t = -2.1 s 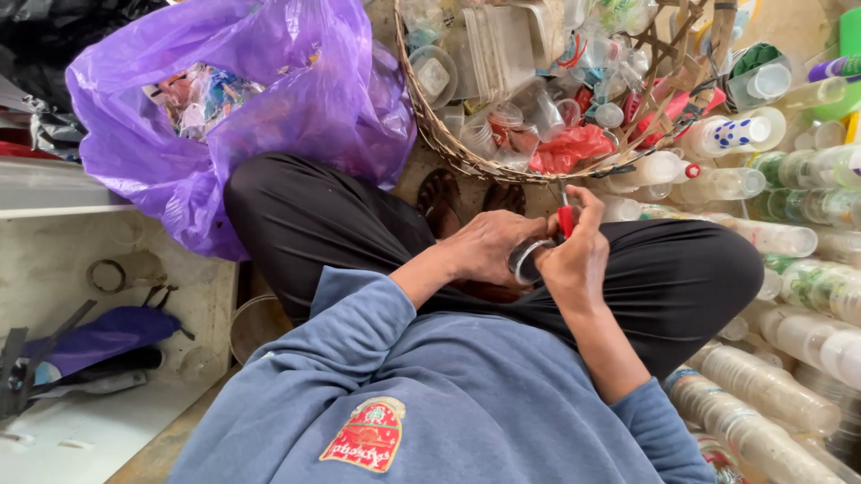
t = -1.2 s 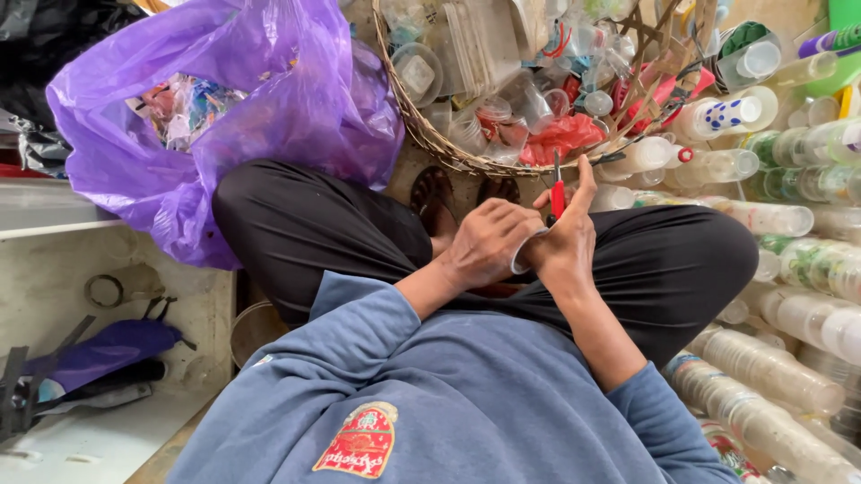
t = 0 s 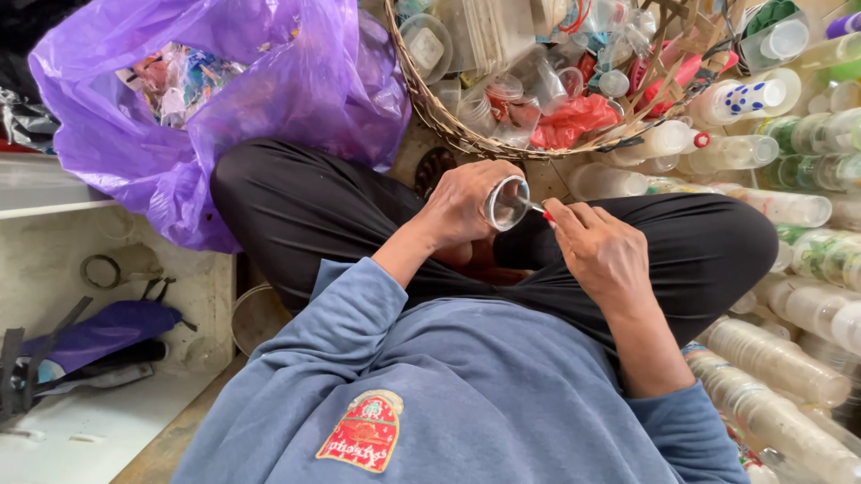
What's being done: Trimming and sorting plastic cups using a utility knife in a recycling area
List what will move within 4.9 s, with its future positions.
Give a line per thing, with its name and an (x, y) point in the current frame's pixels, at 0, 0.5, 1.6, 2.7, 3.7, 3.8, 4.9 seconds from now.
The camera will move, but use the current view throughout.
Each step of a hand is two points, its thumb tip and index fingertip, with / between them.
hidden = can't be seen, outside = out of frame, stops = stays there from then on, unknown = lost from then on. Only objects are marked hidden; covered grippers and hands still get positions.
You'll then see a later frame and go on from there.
clear plastic cup: (504, 203) (504, 226) (519, 227) (528, 198) (465, 150) (479, 155) (507, 203)
red utility knife: (548, 215) (558, 238) (559, 216) (585, 188) (506, 76) (543, 133) (566, 200)
left hand: (515, 209)/(521, 185) (512, 263)/(523, 225) (530, 260)/(527, 206) (551, 206)/(527, 171) (495, 163)/(465, 135) (506, 167)/(479, 137) (523, 216)/(524, 179)
right hand: (557, 219)/(548, 203) (561, 229)/(551, 225) (549, 205)/(547, 214) (557, 188)/(559, 186) (490, 89)/(490, 73) (550, 149)/(547, 137) (534, 214)/(545, 195)

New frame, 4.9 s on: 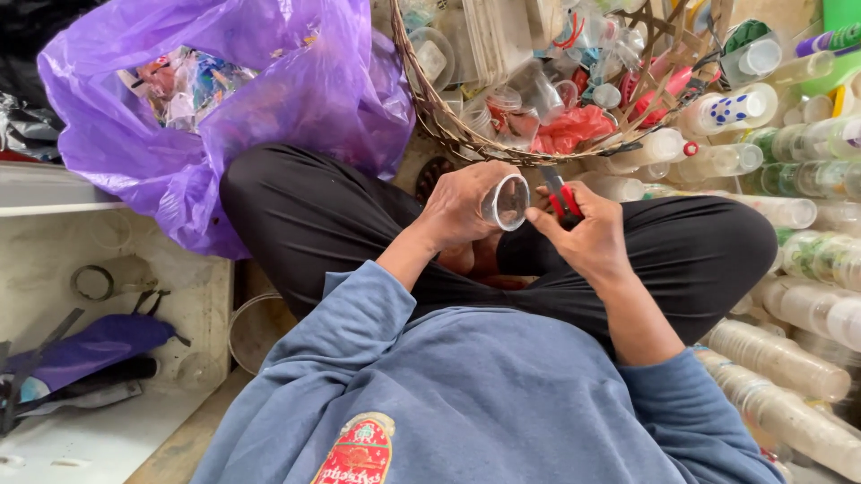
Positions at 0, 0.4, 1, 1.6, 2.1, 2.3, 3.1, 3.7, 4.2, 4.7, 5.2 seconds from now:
clear plastic cup: (506, 202) (507, 207) (498, 178) (460, 153) (442, 145) (453, 147) (460, 162) (464, 165) (470, 168) (491, 173) (502, 190)
red utility knife: (562, 200) (556, 199) (547, 150) (440, 12) (497, 142) (508, 189) (514, 194) (516, 201) (524, 199) (533, 174) (546, 179)
left hand: (521, 215)/(522, 178) (524, 212)/(517, 189) (511, 169)/(501, 153) (497, 165)/(453, 114) (453, 123)/(435, 110) (453, 122)/(447, 112) (464, 129)/(461, 126) (467, 135)/(465, 132) (475, 146)/(471, 139) (507, 175)/(487, 143) (499, 187)/(502, 160)
right hand: (532, 214)/(542, 195) (534, 201)/(535, 205) (527, 154)/(530, 161) (406, 40)/(405, 23) (492, 152)/(492, 133) (501, 200)/(501, 184) (509, 200)/(505, 186) (514, 206)/(509, 191) (521, 203)/(520, 189) (508, 190)/(536, 154) (530, 185)/(553, 147)

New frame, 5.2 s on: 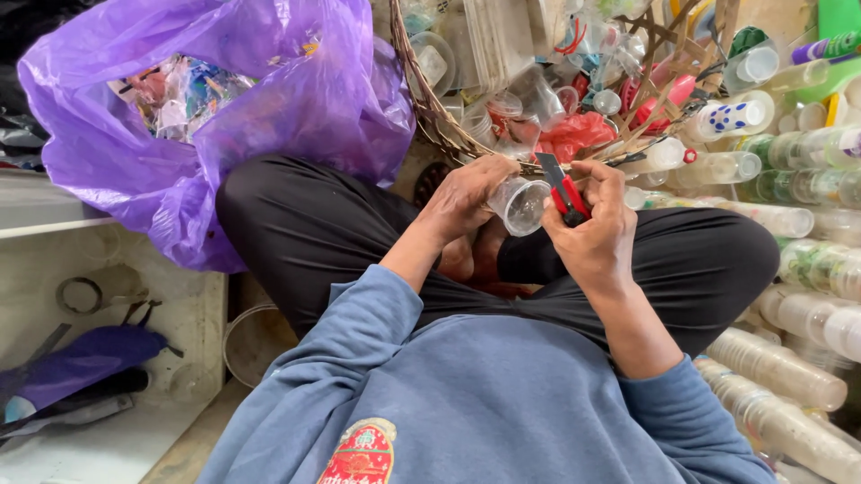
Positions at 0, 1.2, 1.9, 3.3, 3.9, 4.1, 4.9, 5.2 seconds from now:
clear plastic cup: (519, 204) (511, 193) (504, 174) (514, 206) (509, 255) (509, 259) (507, 262) (511, 267)
red utility knife: (566, 196) (540, 235) (542, 258) (585, 218) (589, 204) (583, 210) (586, 217) (586, 218)
left hand: (516, 202)/(519, 175) (527, 179)/(522, 167) (502, 145)/(510, 141) (535, 236)/(527, 174) (519, 282)/(526, 272) (516, 283)/(528, 279) (516, 280)/(523, 284) (519, 282)/(525, 289)
right hand: (549, 202)/(575, 165) (536, 250)/(535, 217) (542, 240)/(533, 214) (574, 228)/(581, 198) (571, 212)/(553, 213) (577, 217)/(547, 213) (573, 227)/(550, 218) (571, 229)/(552, 223)

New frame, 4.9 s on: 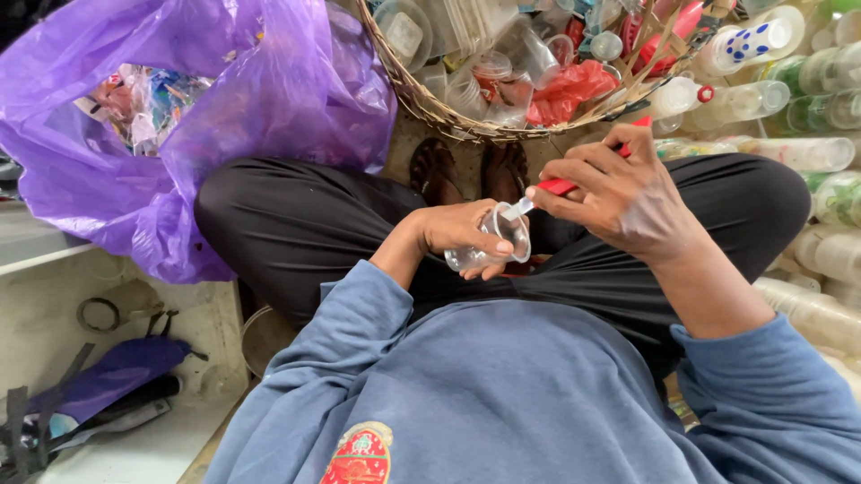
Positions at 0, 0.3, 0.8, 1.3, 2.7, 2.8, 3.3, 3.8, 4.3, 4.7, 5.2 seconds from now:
clear plastic cup: (494, 237) (496, 242) (497, 240) (495, 243) (509, 173) (507, 172) (501, 171) (503, 171) (502, 181) (496, 174) (524, 204)
red utility knife: (570, 179) (571, 179) (575, 189) (574, 180) (547, 267) (543, 263) (529, 278) (539, 265) (542, 261) (563, 224) (577, 201)
left hand: (503, 254)/(514, 257) (504, 257)/(515, 262) (507, 256)/(508, 264) (501, 266)/(506, 267) (518, 154)/(535, 141) (515, 150)/(529, 141) (506, 138)/(509, 130) (506, 146)/(511, 137) (509, 159)/(514, 147) (513, 148)/(498, 137) (537, 213)/(536, 168)
right hand: (558, 191)/(531, 185) (556, 193)/(534, 190) (558, 205)/(544, 205) (558, 189)/(535, 189) (533, 234)/(521, 203) (531, 239)/(519, 207) (516, 254)/(498, 220) (531, 243)/(517, 207) (534, 251)/(518, 215) (559, 225)/(553, 193) (548, 212)/(598, 140)

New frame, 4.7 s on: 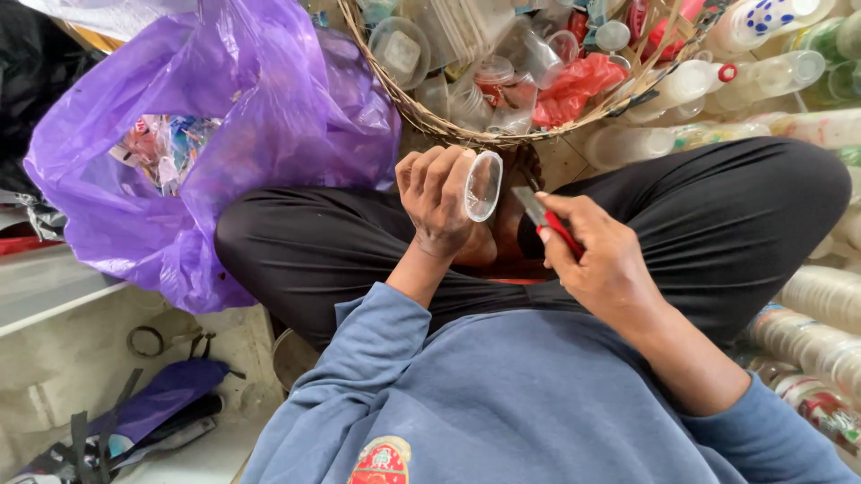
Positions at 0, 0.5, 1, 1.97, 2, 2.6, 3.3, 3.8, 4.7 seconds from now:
clear plastic cup: (479, 186) (514, 212) (495, 197) (497, 200) (497, 199) (484, 194) (430, 167) (138, 137) (145, 154)
red utility knife: (554, 227) (567, 203) (555, 226) (526, 232) (527, 238) (588, 214) (551, 208) (569, 208) (577, 213)
left hand: (494, 159)/(476, 150) (529, 219)/(520, 175) (514, 182)/(515, 161) (508, 178)/(513, 167) (509, 178)/(513, 166) (511, 203)/(491, 173) (488, 196)/(446, 143) (155, 144)/(62, 104) (136, 150)/(129, 131)
right hand: (551, 229)/(542, 197) (540, 216)/(582, 141) (556, 232)/(546, 208) (538, 241)/(527, 226) (536, 245)/(524, 231) (572, 221)/(585, 182) (521, 223)/(541, 155) (548, 196)/(558, 159) (555, 204)/(567, 168)

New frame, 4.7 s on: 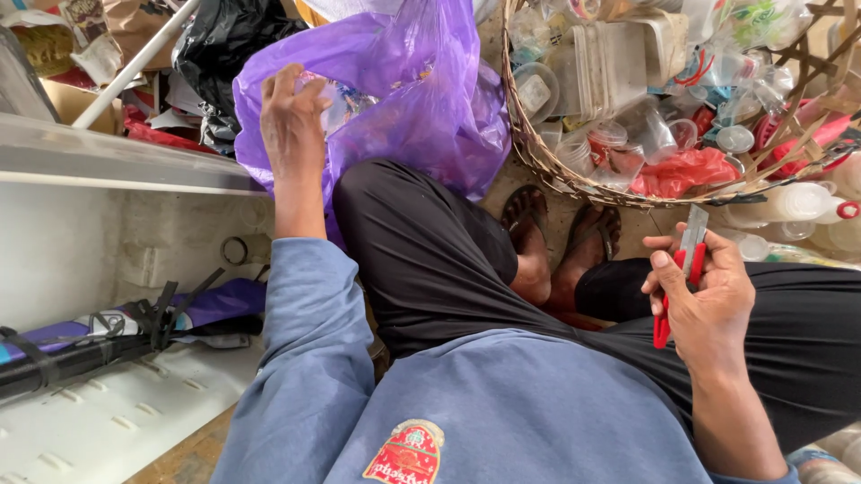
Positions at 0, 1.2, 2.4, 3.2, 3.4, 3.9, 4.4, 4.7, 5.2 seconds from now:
clear plastic cup: (323, 102) (602, 194) (648, 234) (728, 248) outside (839, 300) (730, 284) (724, 282) (709, 281)
red utility knife: (679, 273) (647, 249) (708, 292) (783, 296) outside outside (779, 325) (754, 302) (728, 301)
left hand: (318, 97)/(320, 81) (559, 190)/(565, 157) (605, 261)/(624, 214) (705, 284)/(696, 178) (838, 311)/outside (530, 146)/(516, 97) (537, 159)/(520, 117) (545, 155)/(529, 119) (554, 159)/(542, 120)
right hand: (660, 258)/(684, 228) (592, 251)/(675, 171) (676, 302)/(741, 177) (694, 275)/outside (852, 258)/outside (819, 302)/outside (730, 301)/(792, 300) (714, 290)/(757, 281) (701, 289)/(727, 285)

